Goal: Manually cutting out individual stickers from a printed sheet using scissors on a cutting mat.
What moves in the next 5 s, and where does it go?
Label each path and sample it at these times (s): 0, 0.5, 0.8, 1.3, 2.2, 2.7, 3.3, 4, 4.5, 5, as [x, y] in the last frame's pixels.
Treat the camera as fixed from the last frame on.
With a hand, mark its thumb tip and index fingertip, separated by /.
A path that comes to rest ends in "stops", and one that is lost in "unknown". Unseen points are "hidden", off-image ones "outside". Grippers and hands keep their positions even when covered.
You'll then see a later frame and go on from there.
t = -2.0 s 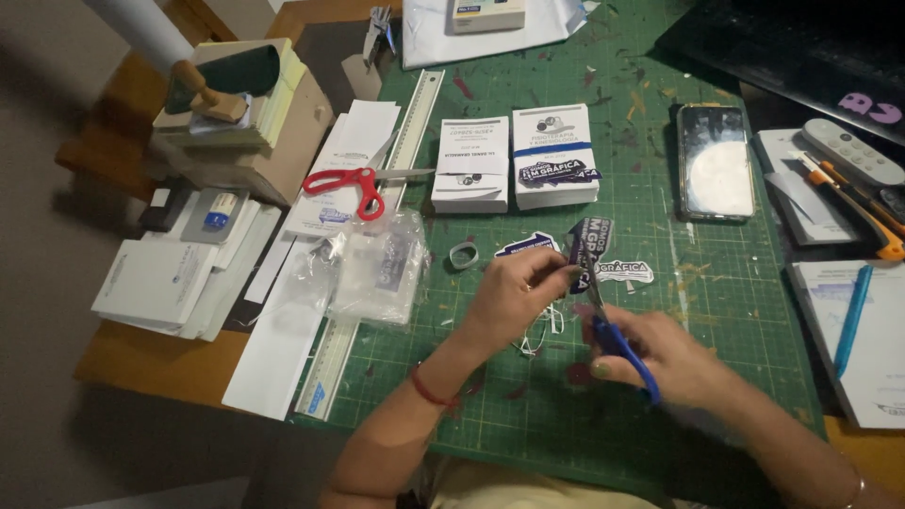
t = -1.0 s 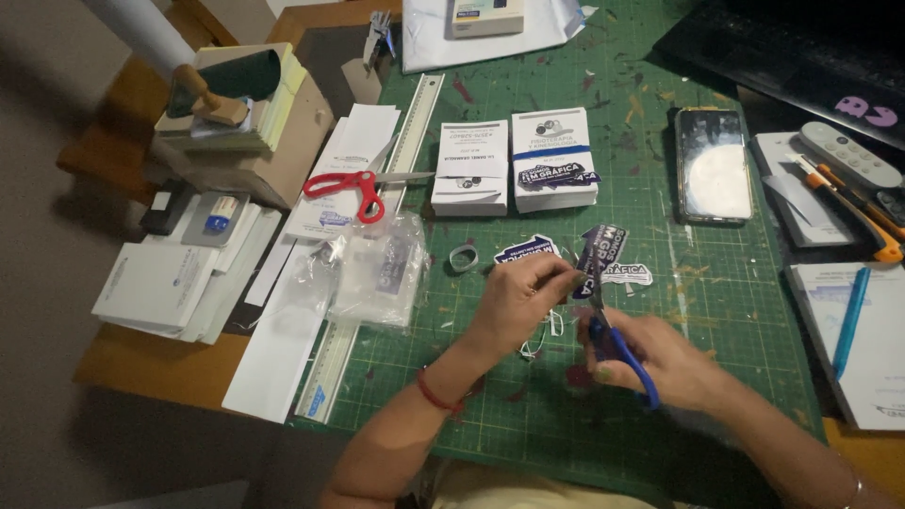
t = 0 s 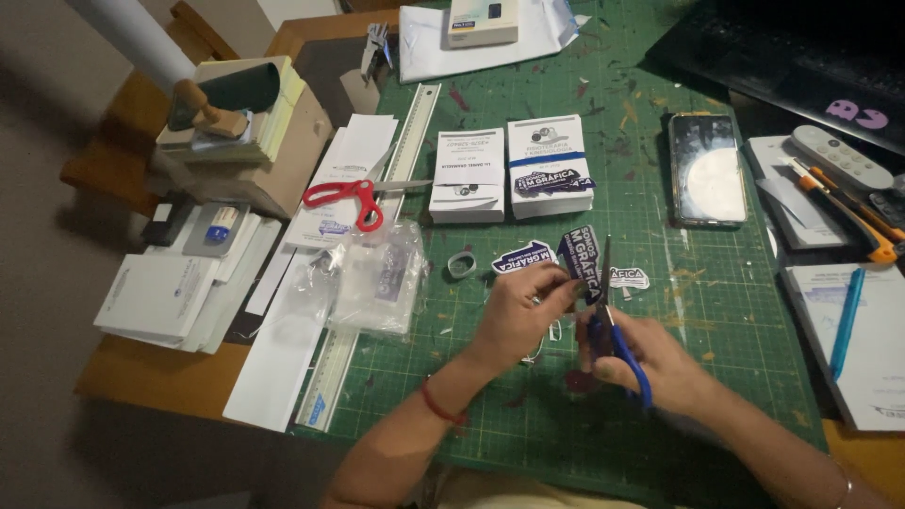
purple M Gráfica sticker: [583, 263] [585, 267] [582, 269] [591, 268] [588, 270] [583, 279] [589, 284] [582, 293] [598, 294] [595, 293]
left hand: [585, 283]/[580, 296] [581, 288]/[577, 301] [579, 292]/[576, 301] [594, 293]/[591, 306] [590, 297]/[586, 304] [575, 286]/[580, 294] [585, 290]/[585, 302] [570, 292]/[570, 312] [592, 299]/[591, 313] [590, 299]/[583, 314]
right hand: [592, 369]/[581, 353] [589, 369]/[582, 349] [592, 369]/[586, 354] [592, 368]/[586, 352] [594, 361]/[589, 346] [591, 368]/[591, 355] [604, 365]/[585, 352] [597, 374]/[595, 358] [610, 365]/[587, 357] [611, 364]/[589, 356]

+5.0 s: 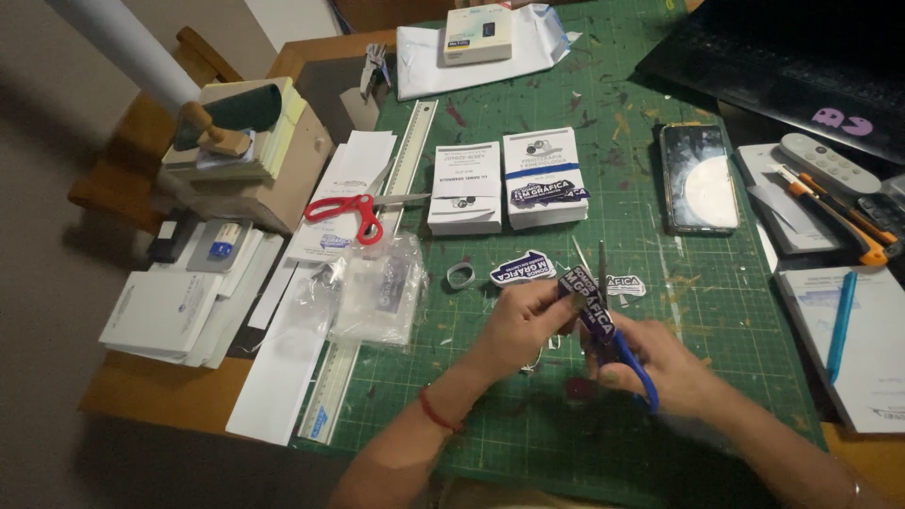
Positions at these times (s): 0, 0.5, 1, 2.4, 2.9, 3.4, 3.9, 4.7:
blue-handled scissors: [607, 329] [605, 335] [603, 334] [600, 331] [600, 331] [604, 325] [608, 322] [642, 286]
purple M Gráfica sticker: [588, 301] [580, 308] [582, 316] [581, 331] [582, 332] [552, 310] [515, 237] [538, 190]
left hand: [583, 307]/[577, 322] [572, 308]/[560, 327] [572, 319]/[563, 334] [575, 326]/[559, 344] [575, 331]/[565, 349] [548, 315]/[546, 325] [508, 249]/[511, 217] [528, 185]/[527, 177]
right hand: [605, 371]/[586, 364] [603, 372]/[587, 367] [600, 373]/[590, 369] [597, 374]/[576, 361] [596, 372]/[573, 353] [592, 361]/[593, 361] [601, 346]/[587, 343] [620, 318]/[614, 311]

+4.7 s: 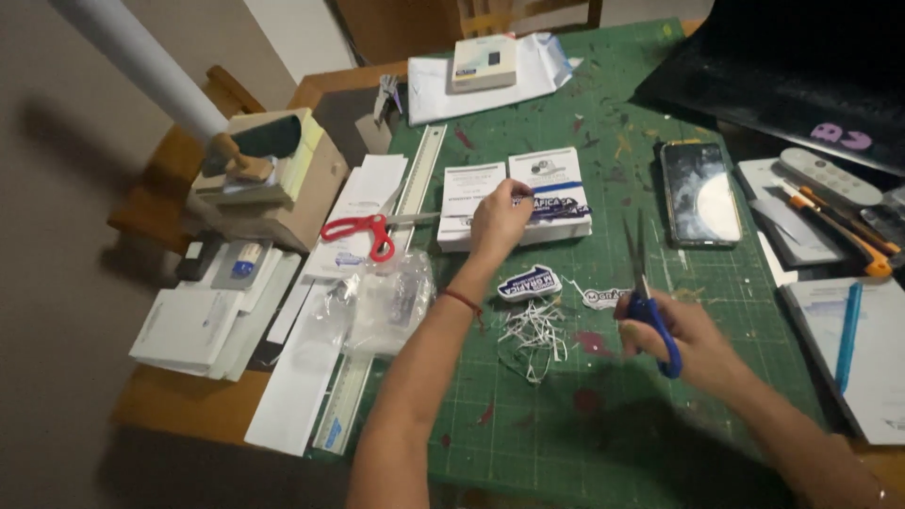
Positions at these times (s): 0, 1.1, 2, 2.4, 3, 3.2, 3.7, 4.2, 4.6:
blue-handled scissors: [642, 297] [663, 288] [631, 312] [625, 316] [624, 314] [624, 314] [667, 284] [544, 347] [518, 392]
purple M Gráfica sticker: [529, 284] [530, 281] [528, 264] [534, 281] [531, 281] [530, 280] [519, 264] [503, 245] [516, 245]
pile of white paper trimmings: [533, 335] [533, 335] [533, 335] [533, 335] [533, 335] [533, 335] [533, 335] [514, 330] [502, 355]
left hand: [532, 202]/[531, 195] [523, 292]/[519, 275] [511, 274]/[519, 271] [519, 287]/[523, 274] [515, 289]/[515, 280] [511, 286]/[511, 277] [505, 267]/[510, 256] [501, 254]/[502, 242] [511, 255]/[513, 244]
right hand: [621, 328]/[616, 321] [640, 313]/[633, 310] [613, 342]/[612, 334] [608, 346]/[608, 335] [609, 346]/[606, 335] [610, 345]/[607, 336] [630, 307]/[625, 278] [540, 392]/[540, 326] [511, 447]/[508, 368]

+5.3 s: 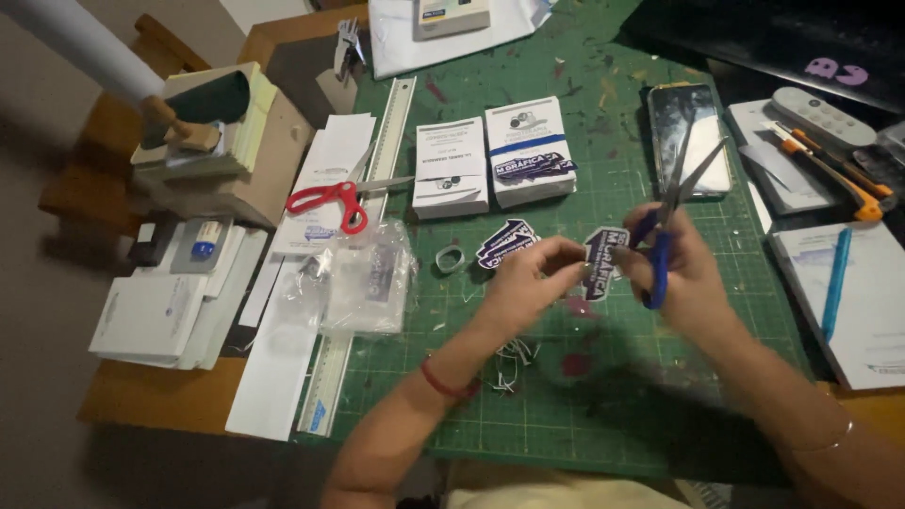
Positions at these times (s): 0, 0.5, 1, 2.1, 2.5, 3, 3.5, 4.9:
blue-handled scissors: [662, 223] [611, 269] [577, 295] [579, 296] [579, 297] [581, 293] [587, 296] [592, 292]
purple M Gráfica sticker: [601, 262] [555, 233] [541, 229] [541, 231] [550, 236] [553, 238] [557, 242] [564, 246]
left hand: [587, 273]/[590, 257] [561, 263]/[560, 282] [550, 249]/[544, 276] [549, 258]/[545, 285] [553, 265]/[549, 292] [562, 262]/[558, 292] [564, 267]/[561, 291] [572, 279]/[570, 291]
right hand: [618, 257]/[633, 221] [574, 303]/[575, 281] [556, 340]/[560, 326] [563, 333]/[570, 328] [564, 334]/[571, 327] [565, 336]/[571, 326] [572, 338]/[576, 324] [573, 333]/[572, 318]

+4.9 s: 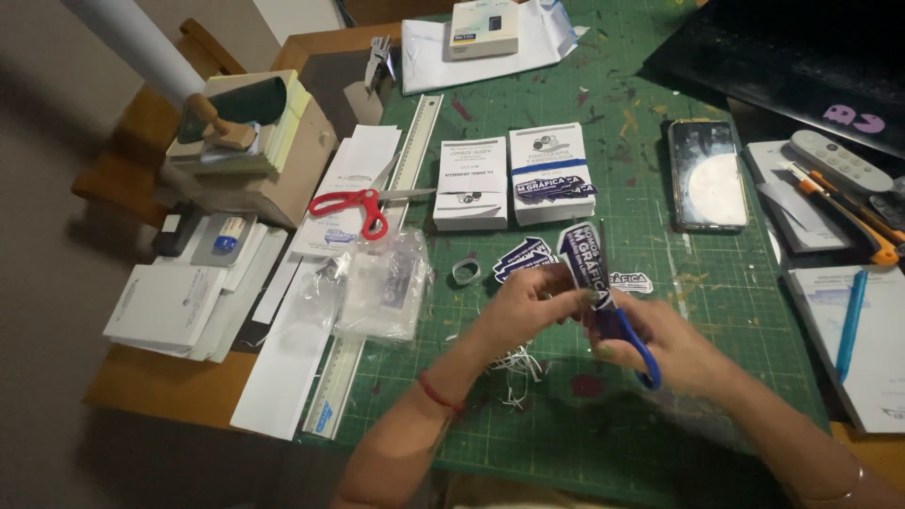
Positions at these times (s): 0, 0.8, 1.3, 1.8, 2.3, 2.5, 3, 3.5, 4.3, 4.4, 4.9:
purple M Gráfica sticker: [585, 264] [584, 276] [581, 277] [579, 283] [592, 285] [591, 284] [585, 285] [579, 290] [583, 306] stops
left hand: [592, 297]/[589, 310] [584, 286]/[585, 295] [580, 283]/[578, 302] [573, 289]/[570, 306] [597, 291]/[599, 313] [596, 290]/[602, 309] [581, 293]/[579, 310] [574, 294]/[568, 313] [578, 308]/[570, 327] stops

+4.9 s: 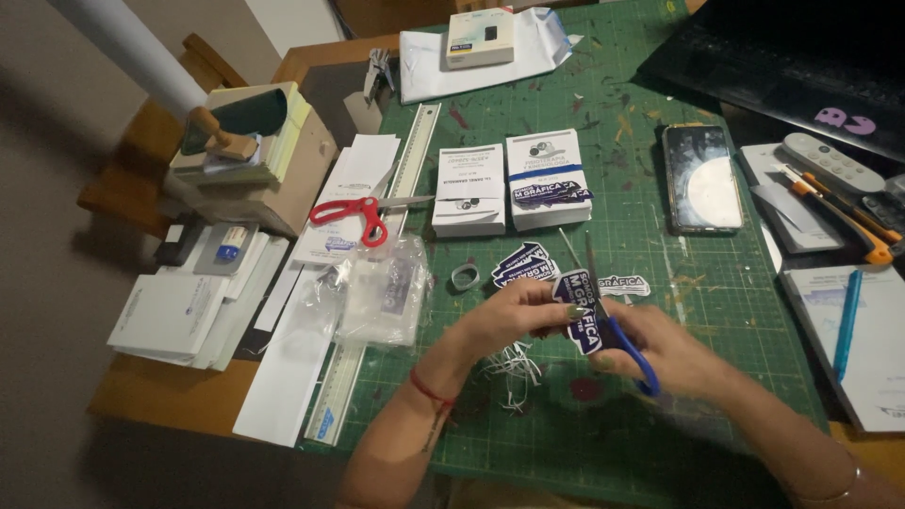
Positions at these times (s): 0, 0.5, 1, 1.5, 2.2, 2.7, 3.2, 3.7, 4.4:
purple M Gráfica sticker: [580, 310] [584, 302] [570, 265] [576, 273] [573, 273] [564, 270] [560, 272] [561, 279] [566, 284]
left hand: [578, 311]/[567, 331] [576, 311]/[574, 319] [565, 275]/[574, 269] [571, 278]/[575, 287] [570, 275]/[574, 285] [560, 276]/[563, 278] [556, 278]/[559, 280] [558, 290]/[562, 288] [564, 293]/[566, 291]
right hand: [587, 362]/[579, 341] [591, 352]/[583, 332] [590, 338]/[589, 325] [580, 351]/[578, 327] [582, 345]/[579, 327] [586, 350]/[586, 334] stops

